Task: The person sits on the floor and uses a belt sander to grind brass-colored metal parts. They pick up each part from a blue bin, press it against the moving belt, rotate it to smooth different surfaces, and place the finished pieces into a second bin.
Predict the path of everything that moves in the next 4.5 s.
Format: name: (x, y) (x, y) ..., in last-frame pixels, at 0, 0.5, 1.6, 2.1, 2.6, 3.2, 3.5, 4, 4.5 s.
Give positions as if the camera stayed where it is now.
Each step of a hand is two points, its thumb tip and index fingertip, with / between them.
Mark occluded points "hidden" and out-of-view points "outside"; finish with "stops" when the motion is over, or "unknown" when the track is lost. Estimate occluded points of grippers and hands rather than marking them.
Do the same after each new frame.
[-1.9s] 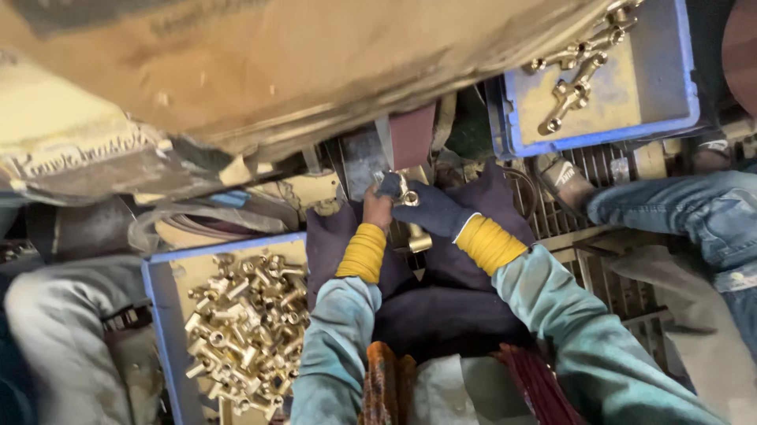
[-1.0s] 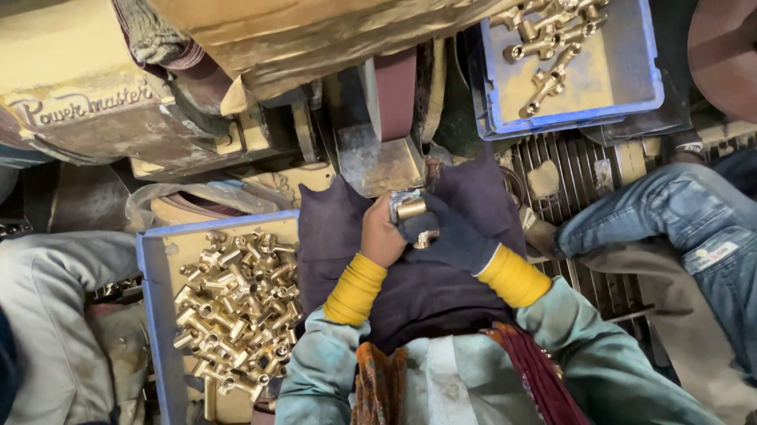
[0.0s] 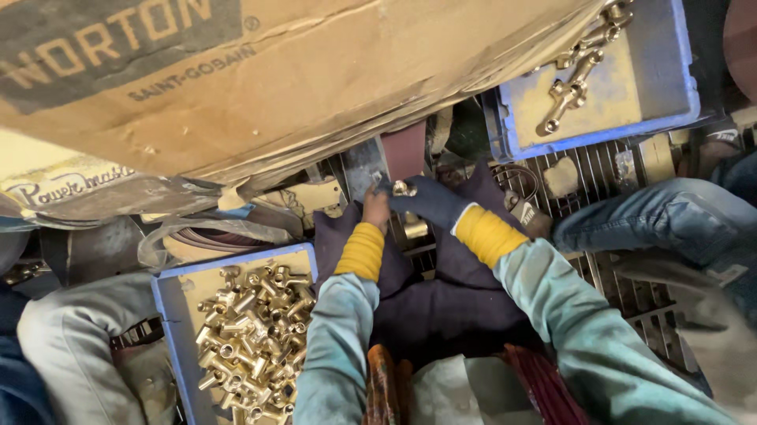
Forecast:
brass cross-shaped faucet body: (406, 194) (410, 222) (423, 243) (422, 287) (416, 247) (405, 214) (402, 220) (406, 218) (405, 194)
left hand: (385, 190)/(383, 179) (392, 200)/(394, 190) (389, 228)/(383, 211) (416, 322)/(392, 299) (401, 235)/(399, 213) (392, 191)/(396, 187) (390, 196)/(391, 191) (393, 192)/(395, 184) (384, 191)/(384, 181)
right hand: (394, 203)/(393, 195) (398, 240)/(399, 207) (408, 260)/(417, 220) (438, 316)/(447, 271) (403, 268)/(404, 230) (392, 232)/(393, 208) (389, 238)/(396, 212) (391, 236)/(387, 203) (390, 202)/(382, 199)

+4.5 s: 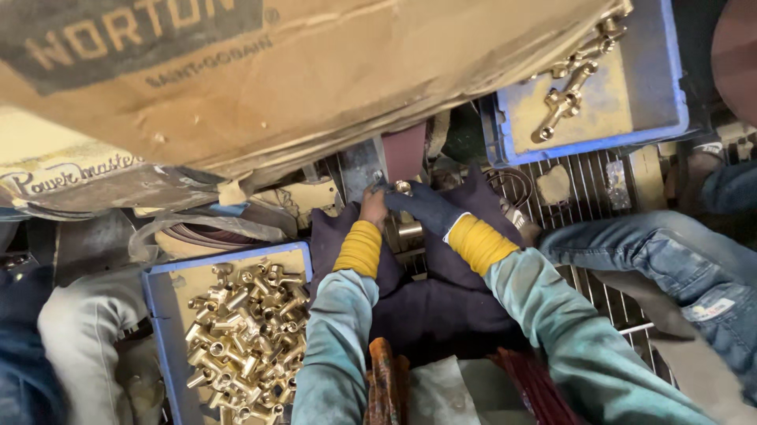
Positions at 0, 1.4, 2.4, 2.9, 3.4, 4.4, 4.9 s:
brass cross-shaped faucet body: (403, 192) (405, 219) (407, 237) (404, 207) (400, 212) (402, 209) (432, 297)
left hand: (382, 189)/(382, 179) (390, 193)/(392, 186) (388, 220)/(388, 205) (384, 195)/(387, 183) (380, 199)/(383, 185) (388, 188)/(388, 182) (386, 262)/(385, 228)
right hand: (390, 198)/(381, 195) (392, 242)/(397, 214) (396, 259)/(399, 227) (392, 221)/(388, 197) (389, 228)/(384, 199) (393, 226)/(386, 197) (431, 324)/(414, 290)

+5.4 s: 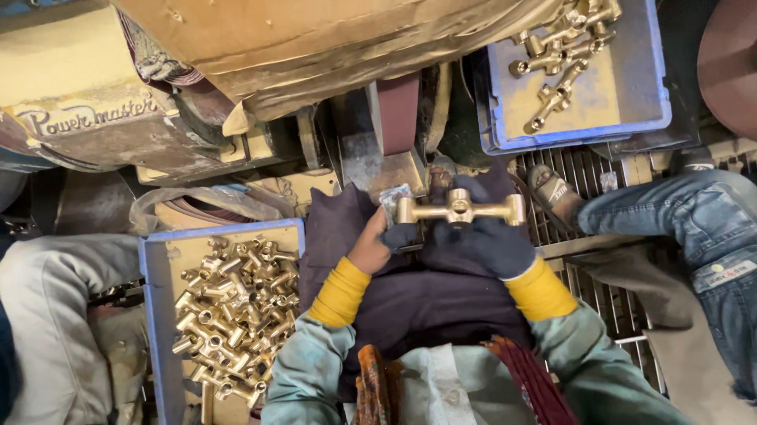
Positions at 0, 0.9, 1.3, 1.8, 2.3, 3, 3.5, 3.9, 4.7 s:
brass cross-shaped faucet body: (459, 208) (426, 121) (430, 134) (429, 146) (467, 200) (443, 140) (427, 118) (431, 129) (446, 198)
left hand: (408, 227)/(407, 197) (406, 162)/(410, 159) (401, 160)/(402, 153) (398, 158)/(402, 162) (408, 221)/(414, 205) (409, 169)/(408, 158) (405, 161)/(408, 155) (402, 151)/(404, 153) (428, 251)/(423, 222)
right hand: (458, 225)/(460, 188) (420, 113)/(420, 115) (431, 131)/(426, 129) (424, 140)/(412, 143) (447, 193)/(457, 169) (440, 151)/(436, 131) (425, 112)/(420, 114) (434, 122)/(422, 127) (460, 174)/(439, 169)

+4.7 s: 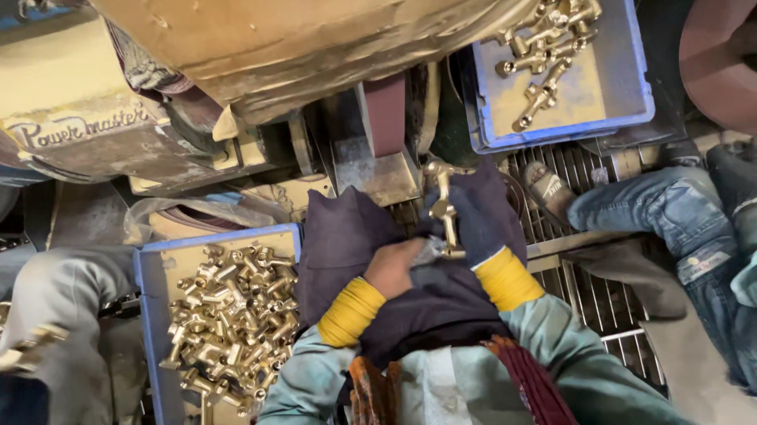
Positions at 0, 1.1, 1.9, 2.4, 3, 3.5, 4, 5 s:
brass cross-shaped faucet body: (445, 210) (430, 131) (427, 145) (433, 170) (473, 213) (437, 144) (428, 131) (454, 202)
left hand: (427, 263)/(422, 234) (402, 173)/(403, 157) (399, 165)/(403, 169) (399, 182)/(398, 178) (428, 253)/(412, 213) (407, 177)/(409, 163) (406, 167)/(408, 169) (402, 222)/(398, 188)
right hand: (458, 188)/(437, 182) (430, 131)/(425, 119) (412, 161)/(419, 152) (415, 191)/(414, 179) (441, 214)/(461, 196) (439, 143)/(433, 133) (428, 123)/(424, 125) (430, 235)/(432, 208)

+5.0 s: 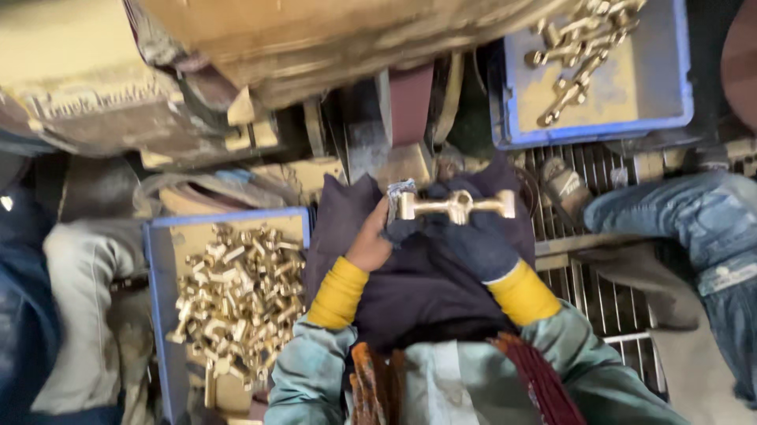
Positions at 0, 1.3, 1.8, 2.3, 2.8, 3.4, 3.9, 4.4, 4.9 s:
brass cross-shaped faucet body: (571, 91) (580, 92) (503, 219) (422, 216) (412, 191) (406, 199) (411, 190) (407, 187) (409, 198)
left hand: (406, 224)/(402, 189) (217, 292)/(236, 271) (401, 247)/(404, 225) (407, 196)/(408, 180) (397, 174)/(402, 167) (389, 182)/(390, 166) (395, 172)/(398, 165) (390, 187)/(386, 178) (394, 180)/(393, 170)
right hand: (434, 239)/(437, 211) (567, 82)/(601, 77) (491, 233)/(496, 205) (411, 241)/(414, 202) (397, 202)/(399, 171) (395, 217)/(400, 180) (399, 200)/(398, 174) (393, 188)/(395, 187) (395, 209)/(398, 177)

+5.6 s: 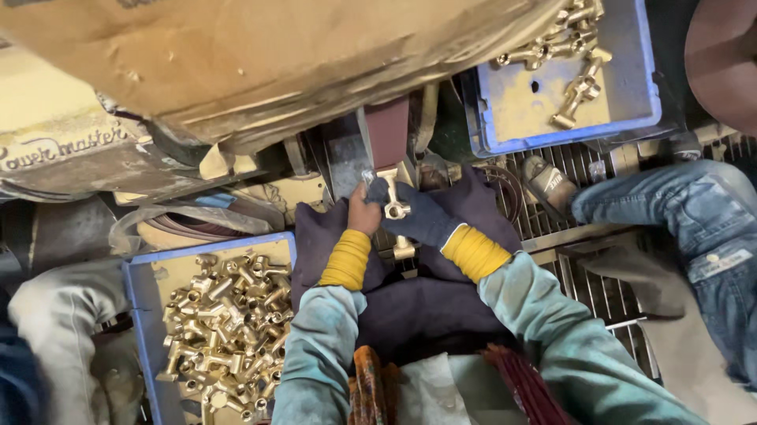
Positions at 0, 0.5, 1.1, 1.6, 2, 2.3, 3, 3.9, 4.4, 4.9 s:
brass cross-shaped faucet body: (396, 210) (439, 293) (396, 224) (403, 194) (397, 197) (396, 211) (394, 202) (405, 271) (393, 218) (393, 220)
left hand: (375, 200)/(380, 180) (403, 251)/(407, 226) (382, 210)/(383, 196) (382, 191)/(385, 176) (379, 188)/(380, 172) (381, 194)/(381, 181) (378, 185)/(376, 176) (399, 273)/(388, 251) (376, 205)/(379, 187) (379, 196)/(382, 192)
right hand: (385, 224)/(379, 196) (437, 309)/(410, 278) (384, 247)/(393, 216) (391, 205)/(382, 187) (386, 207)/(389, 190) (386, 227)/(396, 198) (383, 215)/(389, 196) (411, 292)/(422, 236) (379, 239)/(383, 196) (381, 237)/(384, 207)

